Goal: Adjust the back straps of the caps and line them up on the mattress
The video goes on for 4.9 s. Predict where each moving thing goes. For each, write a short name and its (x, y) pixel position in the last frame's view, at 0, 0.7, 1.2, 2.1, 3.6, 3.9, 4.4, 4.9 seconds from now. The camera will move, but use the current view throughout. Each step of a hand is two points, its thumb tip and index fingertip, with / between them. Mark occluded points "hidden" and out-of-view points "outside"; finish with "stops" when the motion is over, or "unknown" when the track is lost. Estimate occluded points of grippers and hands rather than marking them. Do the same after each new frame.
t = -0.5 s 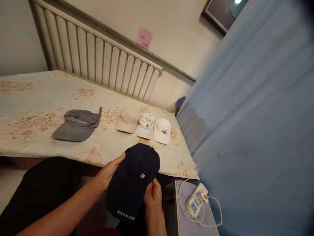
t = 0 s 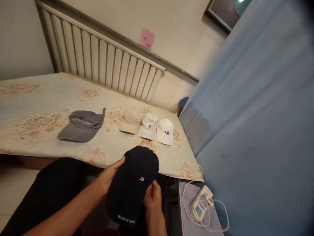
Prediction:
navy baseball cap: (133, 182) (127, 181) (124, 182) (127, 172) (131, 154) (129, 147) stops
left hand: (129, 160)/(138, 164) (121, 159)/(131, 164) (119, 159)/(130, 164) (122, 152)/(132, 157) (123, 140)/(132, 139) (122, 137)/(129, 136) (121, 131)/(129, 132) (121, 132)/(129, 133)
right hand: (149, 175)/(145, 175) (144, 174)/(141, 174) (141, 174)/(138, 173) (142, 167)/(140, 168) (144, 155)/(144, 154) (143, 145)/(143, 143) (144, 141)/(144, 138) (145, 140)/(145, 139)

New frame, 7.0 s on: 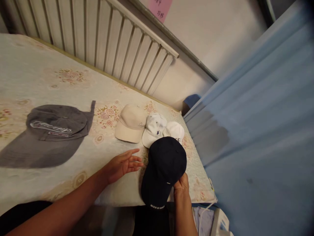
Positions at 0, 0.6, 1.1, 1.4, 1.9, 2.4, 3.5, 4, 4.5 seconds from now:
navy baseball cap: (164, 169) (167, 166) (169, 165) (170, 164) (170, 166) (170, 157) (170, 163) stops
left hand: (135, 154)/(140, 150) (135, 154)/(138, 152) (135, 154)/(138, 153) (135, 155)/(138, 154) (134, 154)/(137, 154) (134, 154)/(137, 154) (134, 154)/(136, 154) (128, 153)/(130, 152) (121, 152)/(122, 151)

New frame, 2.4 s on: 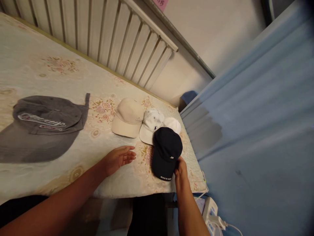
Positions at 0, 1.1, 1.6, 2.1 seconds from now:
left hand: (132, 149)/(134, 149) (131, 149)/(133, 149) (125, 147)/(127, 147) (118, 146)/(119, 146)
right hand: (175, 154)/(174, 152) (184, 165)/(185, 164) (154, 160)/(154, 160) (46, 167)/(42, 154)

